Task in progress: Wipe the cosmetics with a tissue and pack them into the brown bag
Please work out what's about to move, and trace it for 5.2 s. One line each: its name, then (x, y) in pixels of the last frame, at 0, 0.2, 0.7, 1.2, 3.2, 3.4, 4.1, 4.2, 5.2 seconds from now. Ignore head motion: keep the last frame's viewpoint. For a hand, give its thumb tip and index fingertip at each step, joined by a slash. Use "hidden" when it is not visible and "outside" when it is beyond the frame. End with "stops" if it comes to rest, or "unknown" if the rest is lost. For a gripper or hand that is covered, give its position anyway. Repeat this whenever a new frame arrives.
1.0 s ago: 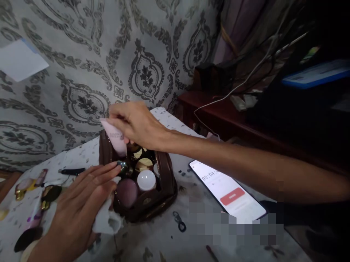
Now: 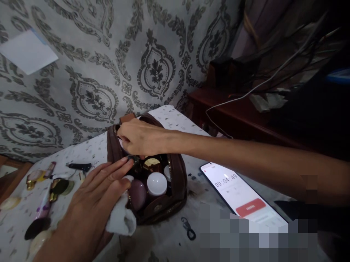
pink cosmetic tube: (121, 143) (123, 145) (127, 146) (126, 145) (126, 146) (130, 150) stops
white tissue: (121, 216) (123, 213) (123, 210) (117, 210) outside outside hidden hidden outside
black cosmetic tube: (80, 167) (80, 167) (80, 167) (80, 167) (80, 167) (80, 167) (80, 167) (85, 166) (53, 261)
left hand: (119, 203)/(131, 188) (114, 204)/(132, 187) (118, 198)/(132, 188) (117, 202)/(129, 190) (3, 232)/(14, 228) outside (63, 176)/(69, 171) (75, 171)/(77, 170) outside/(41, 256)
right hand: (129, 145)/(131, 152) (128, 146)/(130, 155) (128, 144)/(129, 152) (127, 141)/(128, 148) (121, 148)/(120, 147) (119, 145)/(114, 134) outside outside outside

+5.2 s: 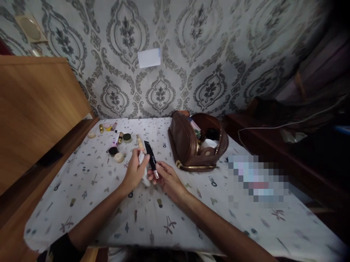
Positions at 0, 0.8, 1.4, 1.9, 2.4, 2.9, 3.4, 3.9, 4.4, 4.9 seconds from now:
white tissue: (143, 169) (133, 165) (148, 169) (131, 170) (141, 171) (143, 169) (123, 160) (146, 175) (136, 175) (138, 176)
black cosmetic tube: (151, 158) (137, 180) (144, 154) (134, 171) (141, 152) (152, 166) (135, 170) (142, 156) (139, 166) (146, 168)
left hand: (148, 156)/(146, 153) (134, 140)/(136, 149) (158, 167)/(155, 161) (133, 149)/(136, 155) (154, 166)/(153, 162) (150, 160)/(148, 174) (114, 145)/(126, 153) (156, 167)/(156, 167) (139, 155)/(141, 158) (134, 153)/(141, 163)
right hand: (155, 164)/(151, 165) (144, 185)/(142, 180) (151, 172)/(149, 176) (142, 185)/(146, 188) (146, 177)/(146, 183) (163, 160)/(161, 162) (149, 177)/(149, 178) (151, 172)/(156, 183) (148, 176)/(147, 187) (141, 186)/(147, 184)

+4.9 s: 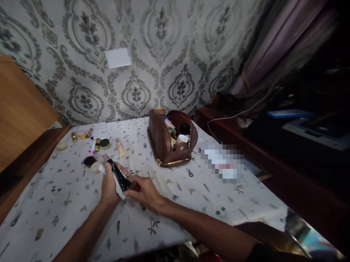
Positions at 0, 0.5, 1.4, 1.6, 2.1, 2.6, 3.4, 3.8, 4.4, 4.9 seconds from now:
white tissue: (116, 183) (134, 165) (161, 138) (160, 138) (160, 139) (160, 139) (161, 138) (115, 142) (106, 145) (119, 152)
black cosmetic tube: (119, 175) (131, 168) (176, 105) (166, 116) (163, 120) (165, 121) (167, 124) hidden hidden hidden
beige tube with silver cap: (120, 148) (120, 148) (120, 148) (120, 148) (120, 148) (120, 148) (120, 148) (120, 148) (120, 148) (120, 141)
right hand: (121, 193)/(128, 189) (141, 182)/(135, 173) (179, 99)/(180, 104) (169, 106)/(169, 110) (165, 115)/(165, 117) (167, 120)/(169, 122) (167, 120)/(170, 123) (168, 118)/(166, 115) (131, 164)/(129, 164) (129, 162)/(131, 158)

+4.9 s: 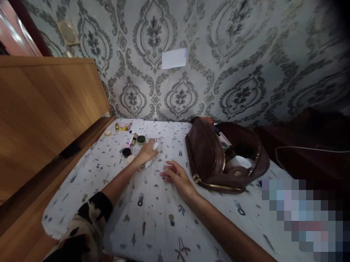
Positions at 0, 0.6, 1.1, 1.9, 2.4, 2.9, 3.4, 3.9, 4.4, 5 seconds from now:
white tissue: (153, 152) (157, 169) (146, 170) (142, 168) (142, 169) (143, 171) (148, 168) (162, 186) (149, 177) (160, 188)
beige tube with silver cap: (155, 141) (164, 165) (162, 176) (167, 171) (166, 171) (166, 174) (163, 174) (161, 167) (156, 177) (159, 166)
left hand: (156, 151)/(156, 141) (165, 165)/(161, 149) (155, 157)/(157, 154) (152, 155)/(152, 159) (153, 157)/(153, 161) (155, 160)/(154, 160) (140, 147)/(148, 150) (169, 172)/(168, 169) (153, 157)/(153, 159) (170, 174)/(167, 170)
right hand: (164, 167)/(166, 163) (160, 176)/(161, 171) (167, 181)/(164, 179) (172, 176)/(169, 172) (173, 176)/(169, 175) (172, 177)/(169, 176) (166, 180)/(163, 179) (162, 181)/(162, 188) (157, 189)/(158, 191) (162, 183)/(167, 189)

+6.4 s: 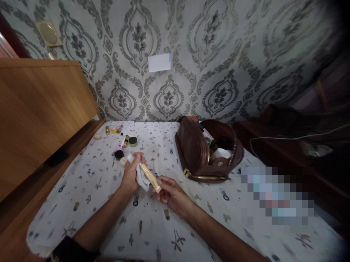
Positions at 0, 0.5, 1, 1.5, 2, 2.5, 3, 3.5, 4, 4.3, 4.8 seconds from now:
white tissue: (141, 175) (142, 181) (144, 183) (145, 178) (141, 175) (140, 175) (149, 183) (150, 176) (192, 167) (202, 134) (195, 135)
beige tube with silver cap: (149, 175) (146, 175) (147, 174) (154, 172) (151, 174) (149, 177) (150, 169) (154, 173) (194, 151) (256, 121) (224, 119)
left hand: (141, 154)/(142, 156) (144, 155)/(140, 163) (148, 159)/(143, 165) (145, 156)/(147, 156) (142, 153)/(144, 157) (140, 153)/(142, 159) (157, 165)/(152, 167) (155, 148)/(150, 158) (200, 142)/(192, 148) (202, 134)/(216, 128) (185, 135)/(208, 128)
right hand: (157, 179)/(156, 182) (155, 182)/(152, 187) (155, 184)/(154, 182) (155, 182)/(162, 185) (157, 180)/(161, 184) (156, 182)/(153, 180) (152, 183)/(154, 186) (155, 185)/(155, 184) (206, 161)/(200, 160) (268, 126)/(262, 127) (232, 119)/(229, 117)

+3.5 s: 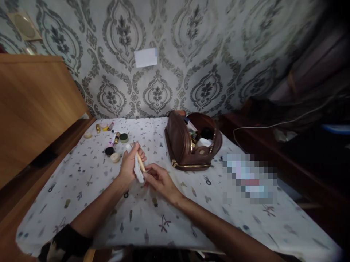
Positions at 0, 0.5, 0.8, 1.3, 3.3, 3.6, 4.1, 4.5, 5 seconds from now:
white tissue: (137, 167) (172, 155) (184, 125) (180, 127) hidden (94, 129) (110, 126) (106, 125) (136, 159)
beige tube with silver cap: (141, 164) (175, 141) (226, 110) (204, 111) hidden hidden hidden hidden hidden
left hand: (141, 141)/(137, 150) (178, 131)/(173, 138) (184, 125)/(196, 119) (171, 127)/(191, 120) unknown
right hand: (142, 175)/(143, 174) (184, 148)/(181, 149) (234, 114)/(232, 115) (212, 110)/(208, 109) (193, 113)/(191, 108) (165, 142)/(156, 138) (141, 158)/(135, 159) (135, 156)/(133, 158) (137, 154)/(135, 157)

